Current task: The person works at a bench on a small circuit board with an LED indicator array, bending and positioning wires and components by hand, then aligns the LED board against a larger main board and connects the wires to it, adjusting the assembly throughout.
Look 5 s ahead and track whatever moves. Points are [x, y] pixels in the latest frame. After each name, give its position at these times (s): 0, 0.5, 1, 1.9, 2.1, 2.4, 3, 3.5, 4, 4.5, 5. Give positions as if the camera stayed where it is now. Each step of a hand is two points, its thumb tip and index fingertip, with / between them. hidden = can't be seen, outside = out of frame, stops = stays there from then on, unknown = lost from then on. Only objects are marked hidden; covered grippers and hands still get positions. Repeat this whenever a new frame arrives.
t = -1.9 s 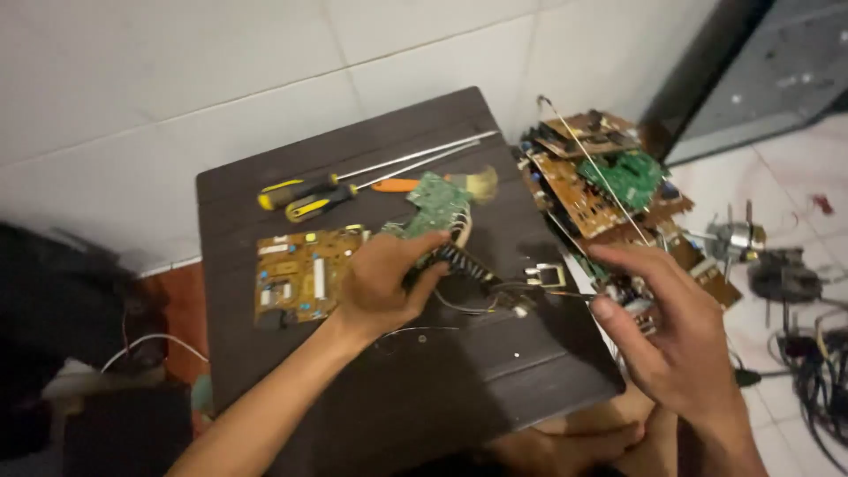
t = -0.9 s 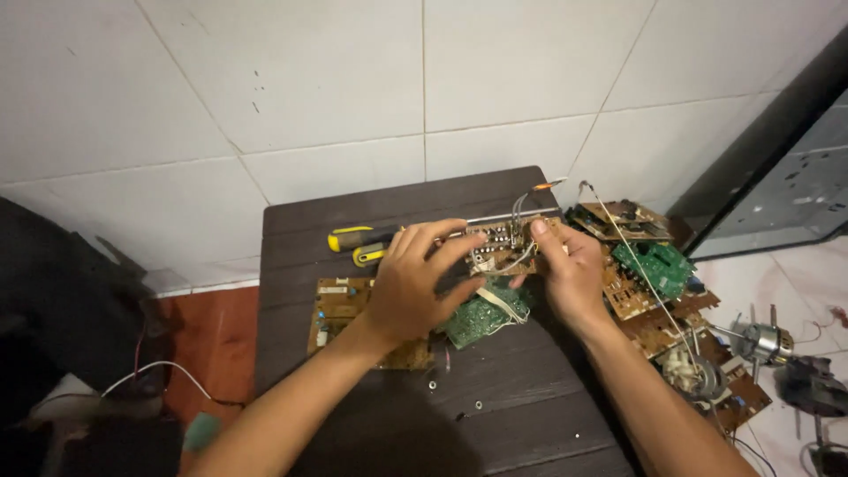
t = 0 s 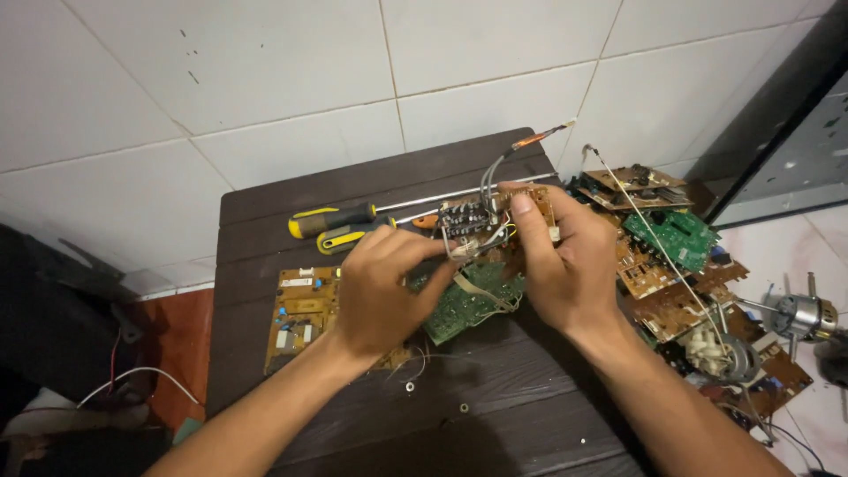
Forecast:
small brown LED circuit board with wires: [493, 223] [489, 239] [490, 241] [476, 232] [474, 237] [477, 242] [488, 234] [481, 238] stops
green circuit board: [473, 299] [466, 302] [464, 305] [466, 301] [459, 303] [458, 300] [463, 297] [453, 301] [454, 303] [451, 298] [460, 297]
left hand: [452, 262]/[454, 248] [463, 255]/[458, 246] [461, 255]/[458, 241] [461, 271]/[445, 264] [424, 233]/[416, 237] [406, 218]/[405, 220] [455, 238]/[440, 213] [417, 215]/[425, 212] [403, 220]/[427, 224] [406, 225]/[418, 216] [426, 230]/[438, 212]
right hand: [515, 197]/[494, 202] [525, 196]/[504, 204] [530, 202]/[507, 207] [526, 198]/[502, 179] [519, 202]/[495, 184] [545, 188]/[496, 185] [571, 165]/[490, 172] [553, 178]/[499, 181] [542, 189]/[502, 185] [539, 187]/[503, 185] [507, 204]/[509, 167]

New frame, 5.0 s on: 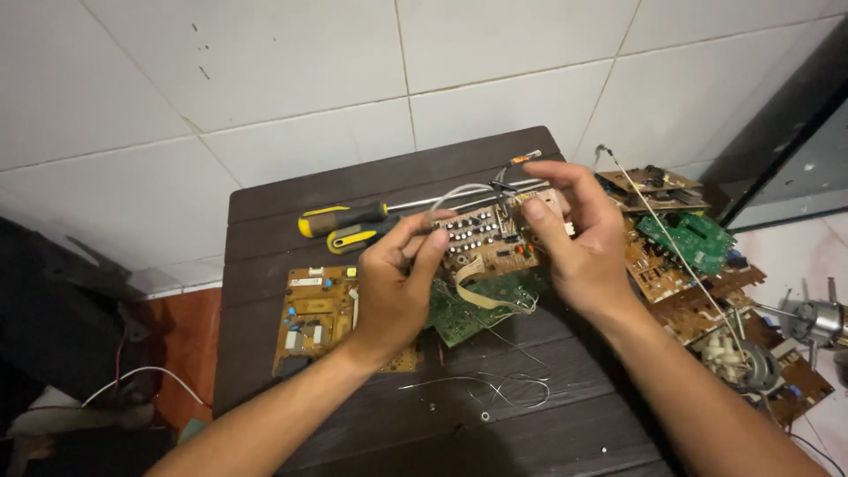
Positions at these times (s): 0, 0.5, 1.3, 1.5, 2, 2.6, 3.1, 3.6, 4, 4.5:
small brown LED circuit board with wires: [493, 240] [483, 249] [486, 271] [486, 278] [487, 287] [486, 293] [484, 281] [477, 253] [473, 224] [472, 231]
green circuit board: [478, 303] [474, 310] [459, 325] [459, 325] [459, 325] [459, 325] [459, 325] [490, 317] [484, 301] [482, 298]
left hand: [443, 233]/[454, 214] [447, 243]/[453, 218] [443, 238]/[466, 228] [448, 242]/[468, 238] [455, 253]/[460, 238] [459, 254]/[470, 241] [455, 248]/[464, 235] [453, 237]/[465, 210] [458, 205]/[472, 189] [452, 204]/[465, 195]
right hand: [527, 207]/[528, 168] [495, 236]/[501, 199] [504, 235]/[507, 186] [505, 244]/[478, 234] [472, 265]/[471, 246] [471, 260]/[477, 252] [479, 261]/[474, 246] [485, 240]/[476, 225] [481, 204]/[470, 194] [480, 208]/[469, 203]

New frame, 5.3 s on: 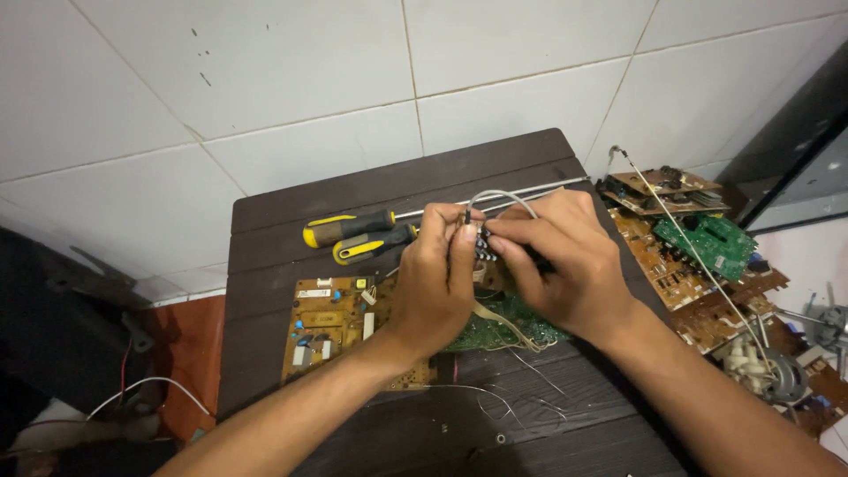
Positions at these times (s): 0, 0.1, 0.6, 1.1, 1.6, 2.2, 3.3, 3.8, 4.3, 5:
left hand: [468, 226]/[481, 218] [470, 227]/[485, 215] [481, 240]/[489, 217] [475, 236]/[492, 213] [482, 241]/[498, 214] [481, 242]/[497, 217] [478, 240]/[494, 218] stops
right hand: [494, 232]/[489, 227] [496, 232]/[491, 227] [498, 231]/[493, 228] [500, 227]/[495, 225] [506, 225]/[503, 224] [503, 225]/[502, 224] [508, 227]/[504, 224] [511, 224]/[508, 227] [510, 227]/[506, 230] [507, 229]/[503, 233]

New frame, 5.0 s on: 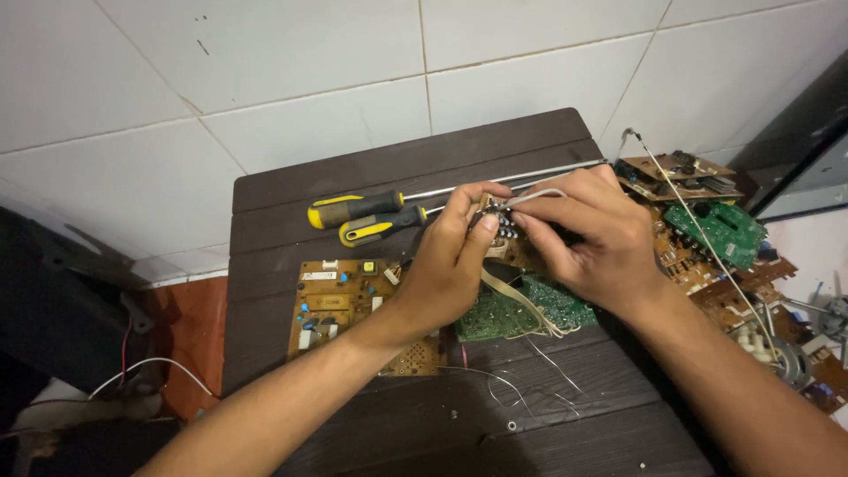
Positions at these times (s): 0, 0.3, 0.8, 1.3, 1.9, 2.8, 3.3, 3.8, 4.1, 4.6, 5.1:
left hand: [485, 220]/[509, 189] [488, 217]/[510, 193] [490, 218]/[503, 188] [477, 204]/[499, 190] stops

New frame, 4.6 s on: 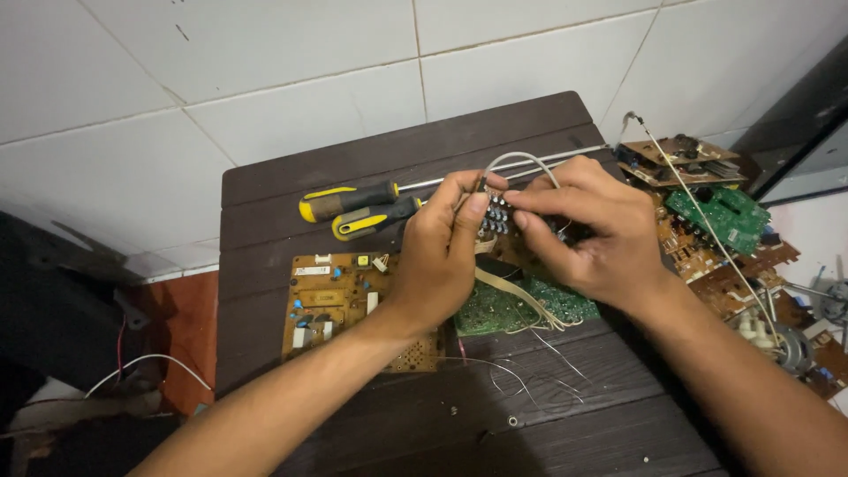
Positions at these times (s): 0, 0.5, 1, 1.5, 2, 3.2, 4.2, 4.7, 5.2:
right hand: [521, 210]/[517, 203] [517, 210]/[513, 204] [518, 210]/[502, 195] [523, 215]/[520, 189] [522, 206]/[527, 200] [531, 204]/[533, 195] [537, 205]/[531, 198] [538, 202]/[523, 191] [529, 215]/[520, 189]

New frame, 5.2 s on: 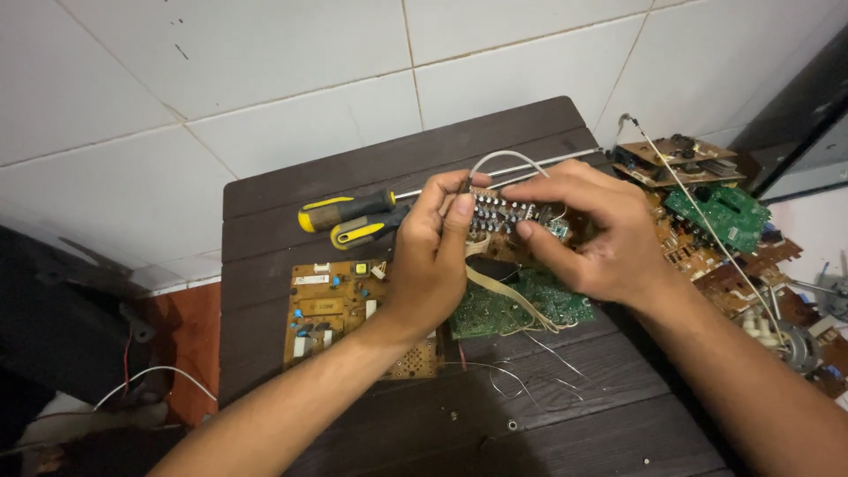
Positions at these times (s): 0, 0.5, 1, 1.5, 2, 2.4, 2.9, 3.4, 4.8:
left hand: [465, 195]/[489, 181] [504, 219]/[491, 176] [498, 216]/[497, 172] [490, 210]/[503, 166] [490, 218]/[502, 166] [490, 212]/[502, 170] [487, 209]/[499, 167] [499, 218]/[500, 170] [483, 221]/[491, 167]
right hand: [521, 220]/[511, 195] [525, 212]/[516, 187] [538, 205]/[526, 186] [541, 202]/[527, 184] [545, 199]/[528, 182] [541, 201]/[525, 184] [540, 201]/[526, 186] stops

